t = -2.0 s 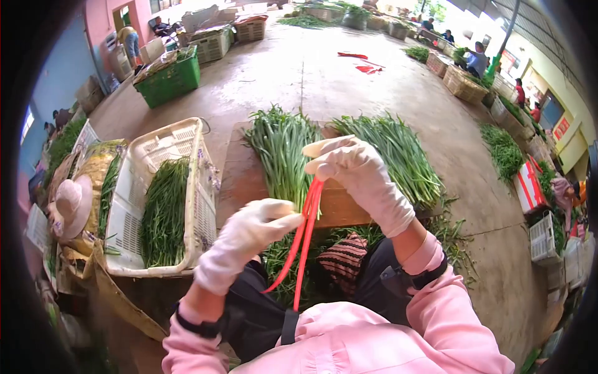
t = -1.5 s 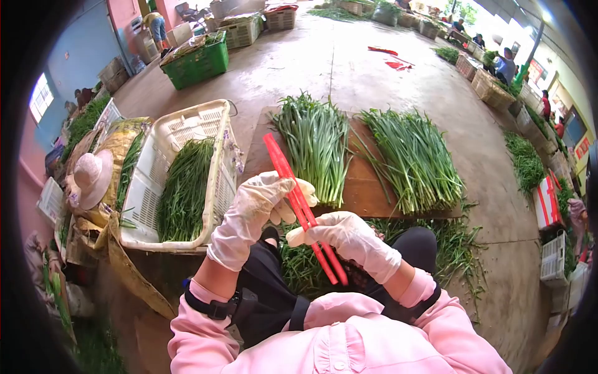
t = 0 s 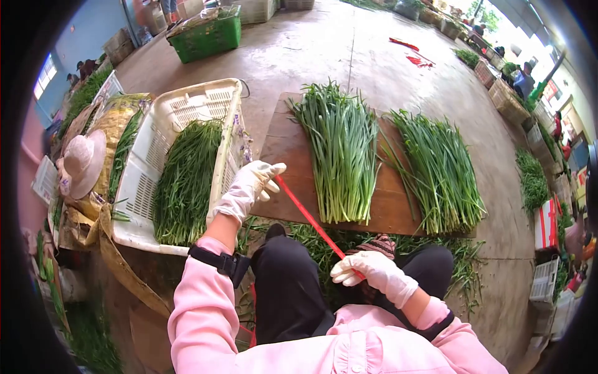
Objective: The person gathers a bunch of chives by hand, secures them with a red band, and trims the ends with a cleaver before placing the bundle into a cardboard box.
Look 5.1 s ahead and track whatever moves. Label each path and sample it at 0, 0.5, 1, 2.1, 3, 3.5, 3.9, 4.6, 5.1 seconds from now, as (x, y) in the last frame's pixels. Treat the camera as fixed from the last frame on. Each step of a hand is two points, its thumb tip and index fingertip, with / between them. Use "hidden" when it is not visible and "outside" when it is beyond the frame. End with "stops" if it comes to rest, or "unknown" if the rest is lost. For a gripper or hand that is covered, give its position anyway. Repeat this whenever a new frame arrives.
bunch of green chives: (340, 154) (340, 154) (340, 154) (357, 142) (367, 140) (368, 69) (361, 98) (381, 96) (358, 141)
red tie band: (308, 217) (300, 198) (302, 191) (308, 196) stops
left hand: (283, 170)/(280, 178) (276, 159)/(272, 145) (297, 181)/(298, 163) (349, 137)/(340, 159) (362, 140)/(369, 156) (369, 127)/(368, 113) (339, 161)/(342, 148) (367, 133)/(367, 121) (334, 154)/(331, 153)
right hand: (347, 258)/(335, 270) (322, 230)/(314, 242) (340, 233)/(329, 238) (364, 149)/(353, 159) (370, 151)/(356, 152) (363, 140)/(364, 105) (371, 143)/(365, 128) (340, 147)/(336, 129) (327, 157)/(314, 155)

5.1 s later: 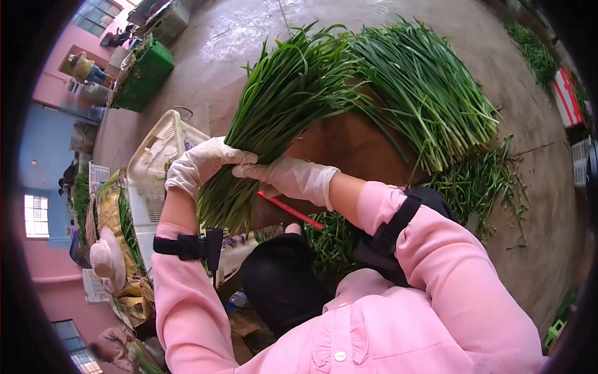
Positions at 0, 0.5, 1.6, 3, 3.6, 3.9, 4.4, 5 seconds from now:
bunch of green chives: (273, 122) (276, 127) (265, 142) (261, 141) (259, 147) (259, 147) (261, 143) (265, 143)
red tie band: (273, 200) (273, 200) (273, 200) (260, 220) (281, 223) (291, 216) (277, 192) (260, 188)
left hand: (251, 156)/(258, 149) (261, 158)/(261, 142) (268, 197)/(229, 142) (265, 197)/(231, 142) (262, 199)/(230, 144) (265, 200)/(231, 143) (263, 199)/(231, 144) (277, 208)/(236, 158)
right hand: (237, 172)/(234, 168) (249, 168)/(249, 166) (264, 157)/(273, 171) (264, 211)/(265, 207) (271, 220)/(270, 216) (274, 216)/(277, 218) (274, 203)/(270, 195) (263, 191)/(265, 194)

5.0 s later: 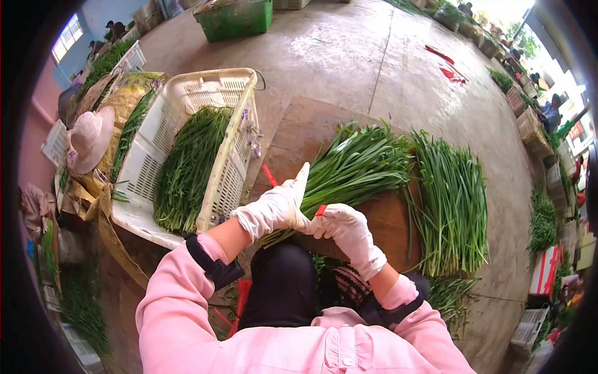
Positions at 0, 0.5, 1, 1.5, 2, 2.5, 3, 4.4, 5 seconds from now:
bunch of green chives: (338, 178) (346, 171) (338, 169) (332, 172) (332, 170) (336, 167) (337, 169) (366, 89) (368, 113)
red tie band: (320, 211) (297, 202) (302, 205) (300, 200) (300, 200) (300, 204) (304, 213) (345, 169) (334, 191)
left hand: (313, 233)/(301, 167) (310, 224)/(303, 188) (282, 177)/(290, 172) (267, 170)/(264, 169) (282, 176)/(282, 174) (279, 191)/(287, 185) (293, 190)/(293, 191) (319, 143)/(329, 137) (329, 162)/(329, 163)
right hand: (323, 216)/(321, 218) (306, 201)/(300, 188) (295, 203)/(296, 187) (293, 201)/(292, 179) (291, 202)/(299, 190) (292, 207)/(301, 198) (289, 203)/(297, 194) (328, 165)/(355, 133) (317, 193)/(334, 166)

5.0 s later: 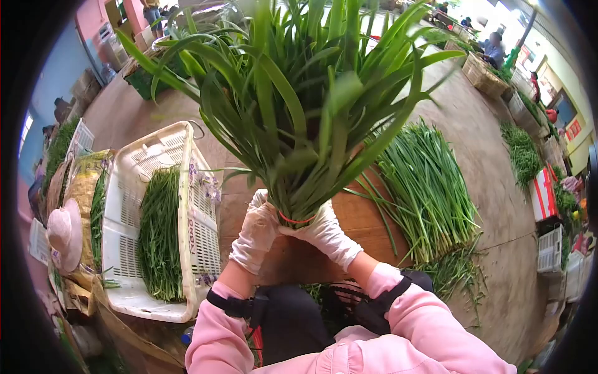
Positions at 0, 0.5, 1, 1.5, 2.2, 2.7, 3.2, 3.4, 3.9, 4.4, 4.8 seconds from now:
bunch of green chives: (301, 131) (313, 151) (313, 150) (316, 179) (276, 228) (273, 217) (264, 237) (290, 233) (294, 219) stops
red tie band: (294, 221) (301, 218) (309, 216) (319, 213) (317, 252) (320, 246) (329, 239) (320, 227) (311, 211) (315, 212) (316, 213)
left hand: (277, 197)/(278, 196) (277, 195)/(281, 193) (280, 194)/(287, 192) (291, 206)/(289, 215) (324, 232)/(327, 234) (320, 222)/(327, 225) (317, 214)/(324, 215) (313, 200)/(315, 202) (311, 184)/(308, 188) (308, 188)/(314, 189) (308, 189)/(315, 190)
right hand: (279, 228)/(286, 196) (295, 228)/(294, 219) (304, 231)/(297, 224) (315, 243)/(313, 226) (378, 198)/(374, 194) (327, 263)/(338, 207) (348, 252)/(335, 202) (364, 205)/(373, 178) (374, 210)/(378, 215) (369, 209)/(374, 212) (363, 207)/(364, 212)

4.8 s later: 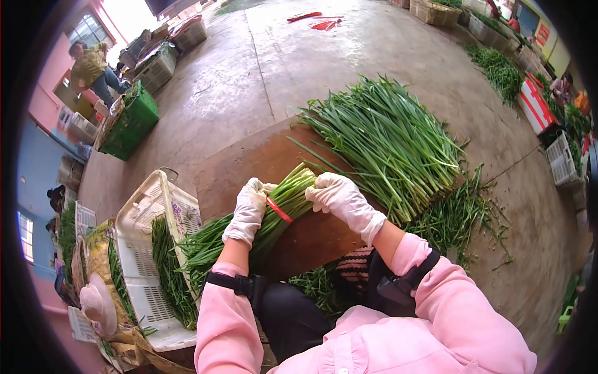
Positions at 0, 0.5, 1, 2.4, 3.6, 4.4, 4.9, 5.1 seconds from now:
bunch of green chives: (262, 223) (263, 223) (263, 222) (263, 223) (264, 221) (230, 228) (244, 213) (243, 211)
red tie band: (278, 209) (279, 209) (279, 209) (278, 211) (279, 213) (282, 230) (282, 221) (282, 220)
left hand: (263, 190)/(270, 189) (265, 190)/(270, 189) (265, 191)/(270, 189) (264, 190)/(269, 190) (265, 189)/(269, 192) (280, 210)/(283, 204) (283, 194)/(283, 197) (286, 192)/(285, 196)
right hand: (306, 191)/(312, 195) (313, 182)/(317, 187) (311, 198)/(317, 194) (315, 198)/(320, 193) (347, 169)/(345, 171) (288, 242)/(287, 191) (304, 170)/(307, 172) (325, 143)/(325, 145)

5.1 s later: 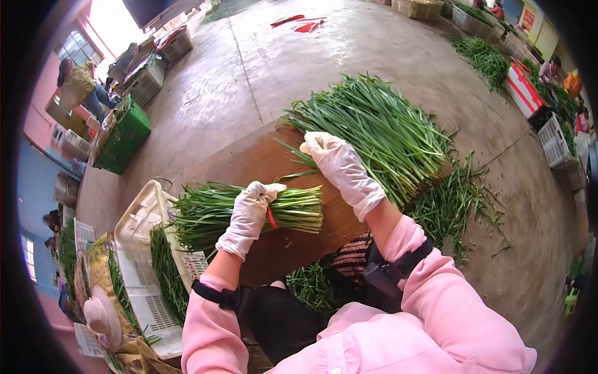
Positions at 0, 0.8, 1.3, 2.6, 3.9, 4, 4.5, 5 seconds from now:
red tie band: (271, 218) (268, 201) (269, 204) (264, 202) (269, 205) (269, 213) hidden hidden
left hand: (274, 191)/(273, 195) (275, 200)/(267, 187) (280, 207)/(271, 205) (267, 205)/(266, 201) (262, 207)/(270, 207) (263, 205)/(267, 204) (278, 201)/(275, 198) (280, 208)/(265, 185)
right hand: (306, 140)/(307, 143) (271, 230)/(268, 193) (274, 225)/(272, 187) (262, 203)/(261, 198) (271, 196)/(273, 197) (272, 198)/(279, 197) (276, 240)/(283, 236) (261, 203)/(271, 202)

